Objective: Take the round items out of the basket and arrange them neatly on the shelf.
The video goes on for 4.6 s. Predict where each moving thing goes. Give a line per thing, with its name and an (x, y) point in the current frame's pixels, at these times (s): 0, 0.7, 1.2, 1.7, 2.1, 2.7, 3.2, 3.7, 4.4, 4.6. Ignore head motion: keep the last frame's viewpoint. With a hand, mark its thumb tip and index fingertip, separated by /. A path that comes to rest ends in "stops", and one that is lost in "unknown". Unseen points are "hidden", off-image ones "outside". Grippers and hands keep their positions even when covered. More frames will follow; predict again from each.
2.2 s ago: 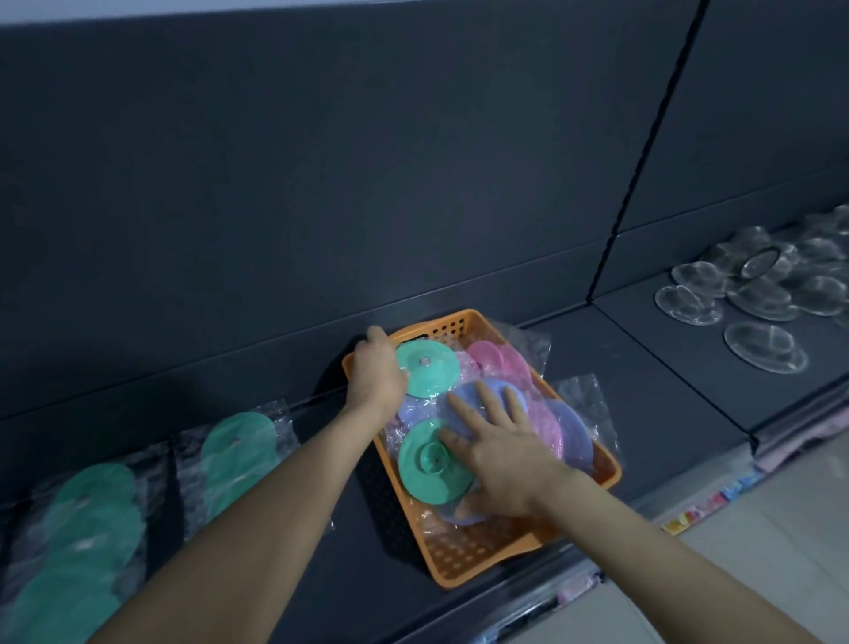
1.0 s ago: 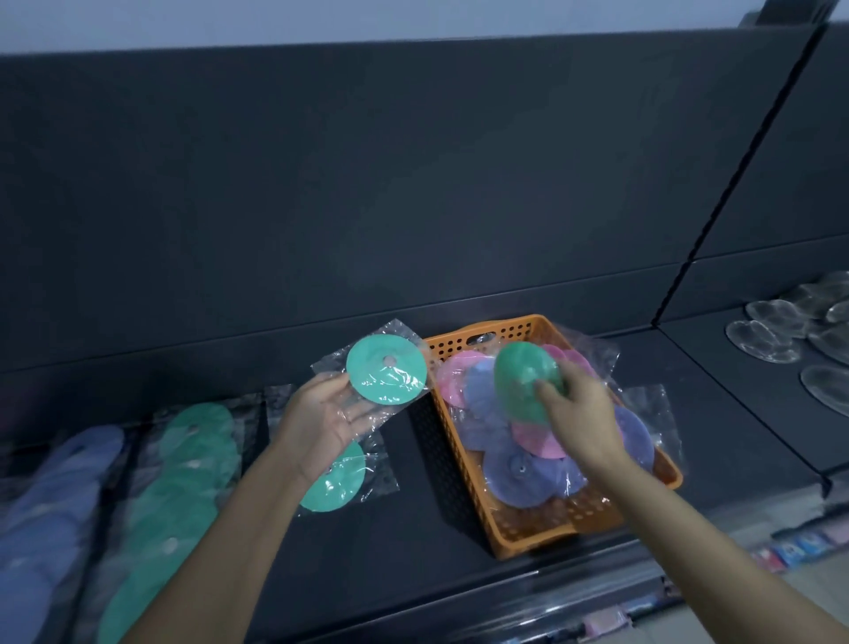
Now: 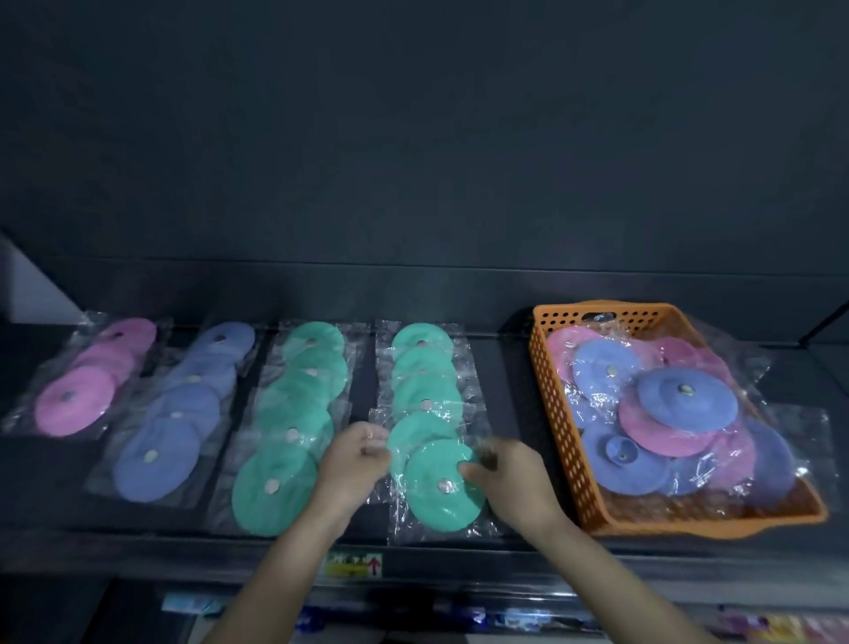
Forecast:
green round lid in plastic bag: (444, 485) (435, 485) (422, 484) stops
blue round lid in plastic bag: (606, 369) (606, 369) (606, 369) (606, 369) (606, 369) (606, 369) (606, 369) (608, 371) (614, 344) (624, 333)
blue round lid in plastic bag: (686, 397) (686, 397) (686, 397) (686, 397) (686, 397) (686, 397) (686, 397) (685, 395) (700, 371) (668, 381)
left hand: (386, 453)/(390, 436) (404, 448)/(372, 395) (374, 456)/(368, 394) (421, 401)/(420, 363) (442, 383)/(434, 346) (486, 360)/(481, 335) (619, 366)/(616, 341) (600, 383)/(604, 325) (593, 323)/(587, 330) (604, 316)/(604, 324)
right hand: (465, 465)/(488, 478) (441, 499)/(453, 420) (431, 500)/(438, 417) (437, 504)/(456, 411) (432, 499)/(456, 411) (494, 424)/(509, 369) (689, 414)/(691, 389) (686, 406)/(731, 363) (771, 358)/(764, 366) (724, 366)/(728, 370)

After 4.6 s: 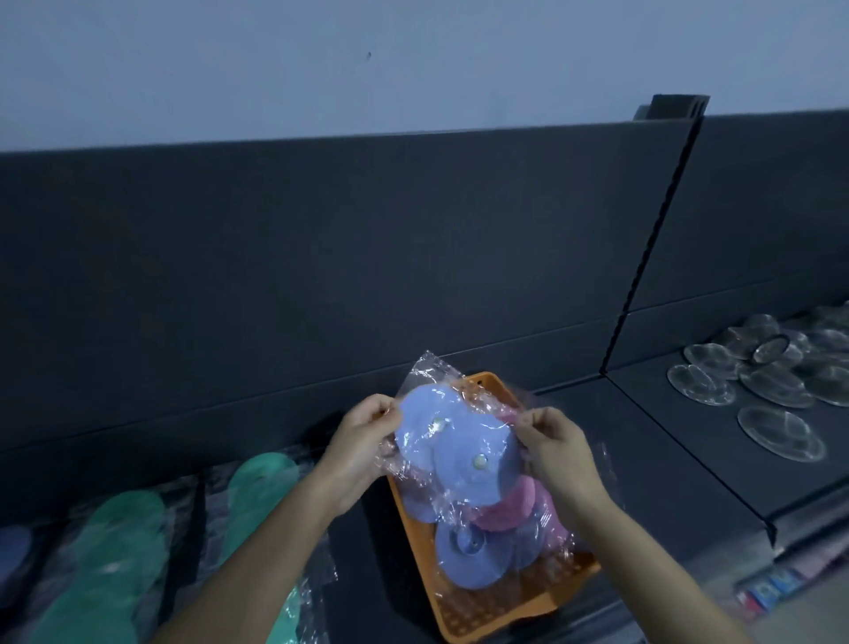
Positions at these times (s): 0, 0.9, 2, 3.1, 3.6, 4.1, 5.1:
blue round lid in plastic bag: (431, 422) (426, 423) (326, 408) (385, 438) (327, 440) (316, 437) (317, 446)
blue round lid in plastic bag: (478, 458) (454, 462) (366, 434) (427, 475) (376, 456) (364, 455) (358, 486)
blue round lid in plastic bag: (472, 550) (472, 550) (472, 550) (489, 529) (486, 447) (478, 528) (481, 542)
blue round lid in plastic bag: hidden hidden hidden hidden (515, 412) (532, 378) (455, 497)
left hand: (407, 413)/(408, 421) (432, 458)/(432, 428) (348, 435)/(343, 415) (402, 473)/(394, 451) (353, 462)/(345, 445) (340, 460)/(329, 445) (335, 483)/(321, 470)
right hand: (519, 429)/(518, 434) (501, 439)/(492, 438) (482, 442)/(502, 461) (527, 547)/(463, 524) (511, 432)/(503, 431) (537, 372)/(540, 381) (466, 523)/(480, 507)

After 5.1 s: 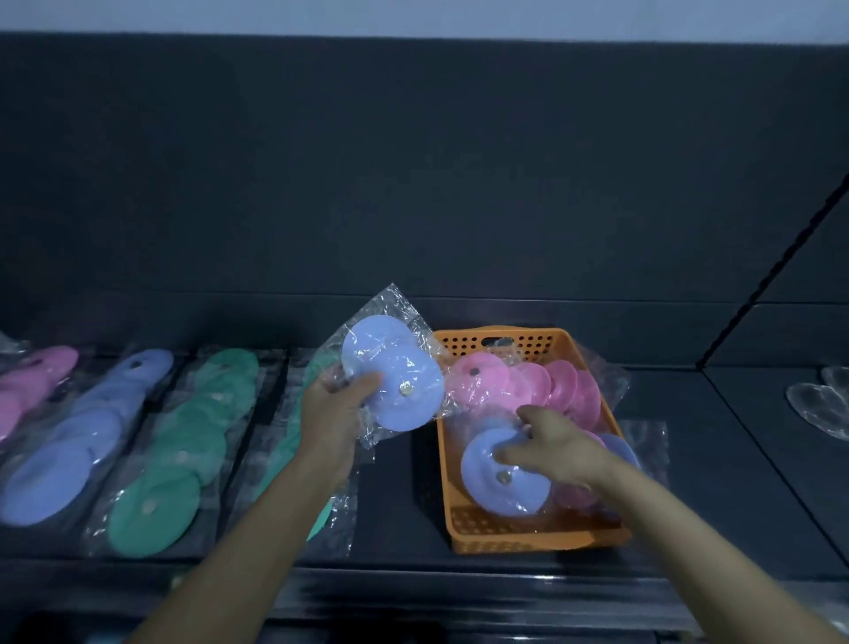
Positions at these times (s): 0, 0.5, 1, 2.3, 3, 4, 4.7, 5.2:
blue round lid in plastic bag: (378, 345) (311, 352) (258, 365) (424, 381) (434, 377) stops
blue round lid in plastic bag: (405, 388) (338, 392) (277, 408) (428, 425) (425, 407) stops
blue round lid in plastic bag: (504, 471) (461, 379) (371, 412) (500, 421) (497, 420) (485, 412) (455, 437) (433, 443)
blue round lid in plastic bag: (491, 426) (435, 399) (381, 372) (508, 386) (513, 387) (489, 374) (384, 360) (352, 360)
orange plastic basket: (527, 438) (527, 438) (539, 436) (654, 437) (639, 432) (629, 432) stops
left hand: (385, 378)/(377, 365) (310, 383)/(306, 373) (250, 397)/(245, 392) (406, 396)/(387, 336) (440, 436)/(442, 379) (441, 380)/(454, 374) (371, 364)/(364, 376) (332, 367)/(330, 371)
right hand: (494, 452)/(513, 442) (470, 367)/(458, 370) (363, 414)/(386, 390) (496, 420)/(518, 394) (488, 417)/(518, 394) (478, 414)/(494, 398) (474, 455)/(481, 445) (444, 471)/(479, 406)

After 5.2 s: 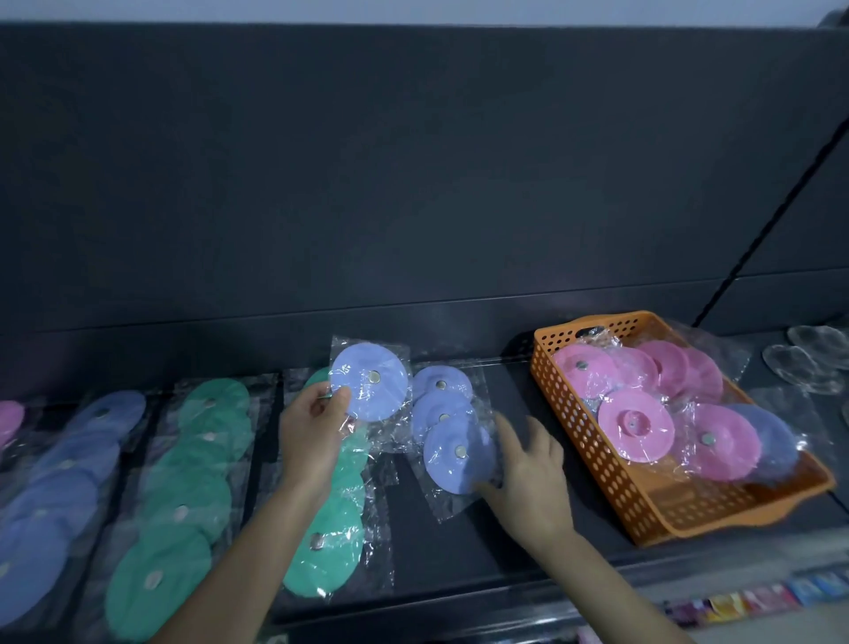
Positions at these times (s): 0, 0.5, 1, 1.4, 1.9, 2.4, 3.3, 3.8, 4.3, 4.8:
blue round lid in plastic bag: (459, 454) (446, 469) (444, 462) stops
blue round lid in plastic bag: (369, 381) (359, 392) (364, 389) (351, 423) (203, 482) (12, 565) (46, 581) (42, 591) (27, 597) (30, 597)
left hand: (347, 390)/(349, 396) (336, 399)/(338, 407) (341, 393)/(343, 402) (335, 430)/(330, 424) (143, 477)/(140, 468) outside outside outside outside outside
right hand: (475, 482)/(500, 410) (482, 470)/(491, 429) (439, 479)/(442, 418) (418, 412)/(415, 381) (291, 462)/(290, 429) (133, 521)/(146, 483) (18, 608)/(30, 535) outside/(36, 594) outside/(27, 536) outside/(10, 533)

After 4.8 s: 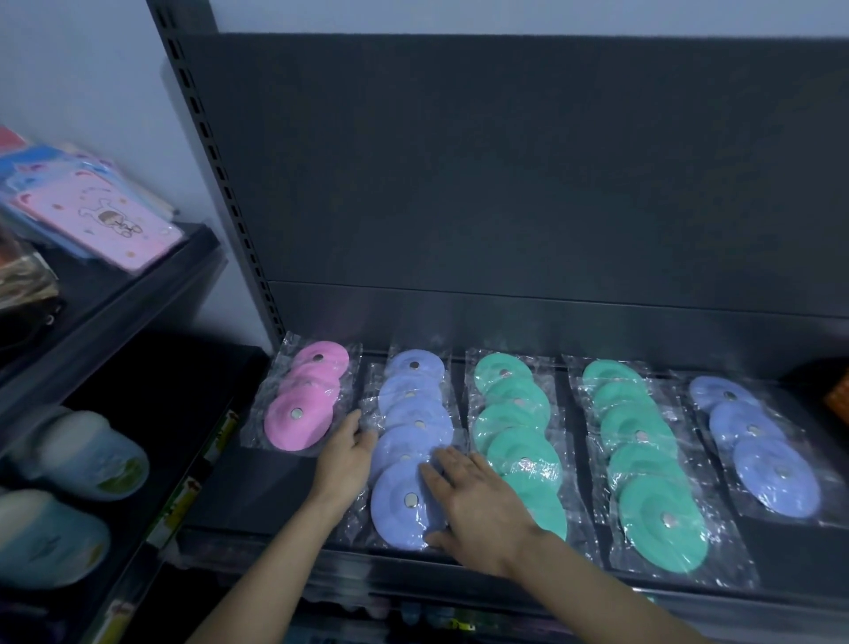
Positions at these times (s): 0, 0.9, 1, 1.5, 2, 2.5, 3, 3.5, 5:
left hand: (370, 428)/(379, 424) (367, 401)/(372, 405) (367, 396)/(362, 387) (373, 419)/(363, 388) (474, 429)/(472, 395) (742, 465)/(725, 428) outside outside outside
right hand: (422, 522)/(417, 447) (418, 517)/(413, 434) (416, 517)/(410, 437) (408, 513)/(407, 438) (559, 464)/(562, 450) (846, 494)/(832, 487) outside outside outside

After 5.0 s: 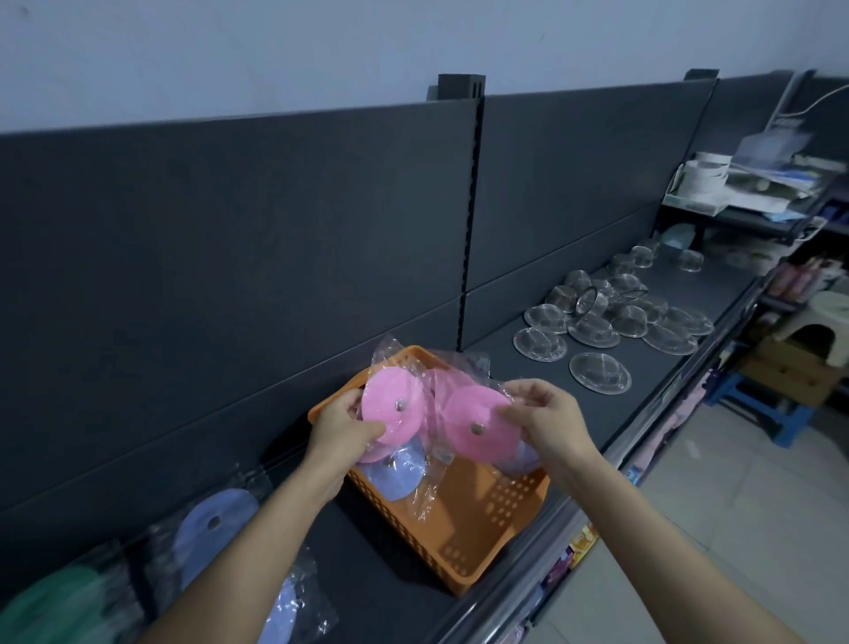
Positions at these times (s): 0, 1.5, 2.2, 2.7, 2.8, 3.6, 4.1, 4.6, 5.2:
pink round lid in plastic bag: (394, 405) (213, 510) outside hidden hidden hidden hidden hidden hidden
pink round lid in plastic bag: (479, 424) (225, 629) hidden hidden hidden hidden hidden hidden hidden
left hand: (379, 429)/(388, 401) (183, 576)/(179, 551) outside unknown
right hand: (495, 414)/(499, 395) (322, 512)/(318, 495) outside outside outside unknown

